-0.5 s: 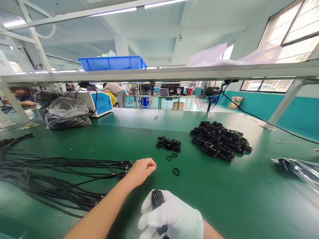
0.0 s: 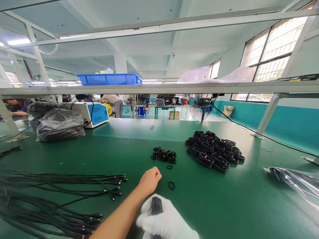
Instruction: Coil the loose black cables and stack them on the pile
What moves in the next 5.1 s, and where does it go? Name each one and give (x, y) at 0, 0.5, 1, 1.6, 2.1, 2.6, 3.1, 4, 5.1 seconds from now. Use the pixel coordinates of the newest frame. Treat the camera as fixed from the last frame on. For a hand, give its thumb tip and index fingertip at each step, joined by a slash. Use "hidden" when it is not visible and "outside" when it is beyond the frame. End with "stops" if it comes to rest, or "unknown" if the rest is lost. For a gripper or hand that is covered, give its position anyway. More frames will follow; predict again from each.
black cable: (157, 208) (160, 207) (153, 215) (148, 226) (149, 218) (150, 222) (144, 228) (143, 224) (138, 228)
black elastic band: (158, 188) (145, 217) (137, 234) outside (160, 234) (147, 216) (149, 223) hidden hidden
left hand: (163, 174)/(162, 177) (140, 220)/(139, 226) outside/(131, 238) outside/(144, 236) outside (143, 220)/(139, 219) (139, 215)/(148, 202) (141, 214)/(139, 223) (132, 210)/(142, 206)
right hand: (143, 225)/(146, 212) (148, 217)/(153, 211) (143, 236)/(141, 215) outside/(147, 194) outside/(146, 216) outside/(141, 217) (149, 229)/(131, 225) (137, 235)/(137, 220) (138, 220)/(129, 220)

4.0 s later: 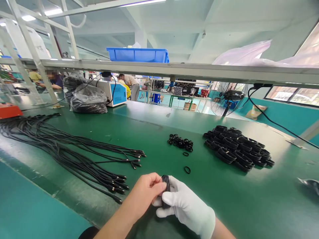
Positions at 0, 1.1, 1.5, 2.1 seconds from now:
black cable: (166, 190) (161, 191) (164, 191) (161, 198)
left hand: (164, 182)/(161, 188) (154, 178)/(163, 177) (158, 179)/(163, 171) (159, 178)/(162, 176)
right hand: (164, 196)/(159, 186) (165, 185)/(154, 184) (167, 178)/(157, 188) (164, 197)/(155, 190)

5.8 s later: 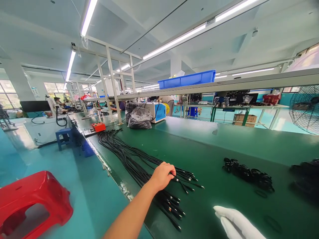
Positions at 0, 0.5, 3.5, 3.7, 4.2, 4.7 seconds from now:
black cable: (152, 166) (160, 177) (310, 218) (287, 230) (286, 238) (272, 229)
left hand: (177, 175)/(175, 175) (182, 189)/(186, 192) unknown

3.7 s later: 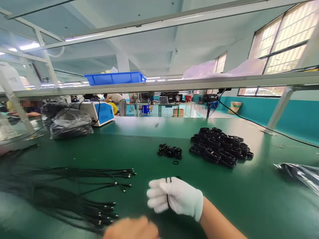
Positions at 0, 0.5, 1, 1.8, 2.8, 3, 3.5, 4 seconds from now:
black cable: (167, 194) (169, 199) (162, 198) (167, 185) (161, 190) (160, 192) (150, 223) (152, 224)
right hand: (165, 182)/(160, 188) (172, 193)/(157, 189) (158, 193)/(150, 192) (166, 174)/(163, 174) (161, 176)/(153, 170) (154, 181)/(150, 177) (141, 226)/(132, 230) (146, 222)/(136, 237)

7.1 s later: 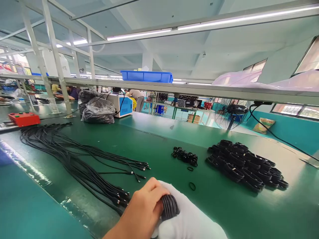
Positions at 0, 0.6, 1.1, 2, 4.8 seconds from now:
black cable: (169, 207) (171, 211) (166, 211) (183, 204) (182, 206)
left hand: (159, 199)/(172, 200) (161, 200)/(167, 200) (156, 199)/(164, 204) (164, 177)/(170, 175) unknown
right hand: (158, 237)/(149, 200) (161, 224)/(153, 221) (155, 237)/(157, 231) (175, 216)/(170, 207) (180, 233)/(172, 203)

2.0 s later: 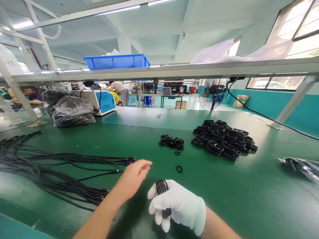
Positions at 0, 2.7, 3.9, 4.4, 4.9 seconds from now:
black cable: (163, 195) (163, 198) (155, 200) (144, 198) (148, 193)
black elastic band: (179, 169) hidden hidden (149, 194) hidden
right hand: (154, 212)/(150, 202) (161, 226)/(153, 197) (156, 185)/(146, 211) (154, 182)/(138, 197) (141, 210)/(142, 192)

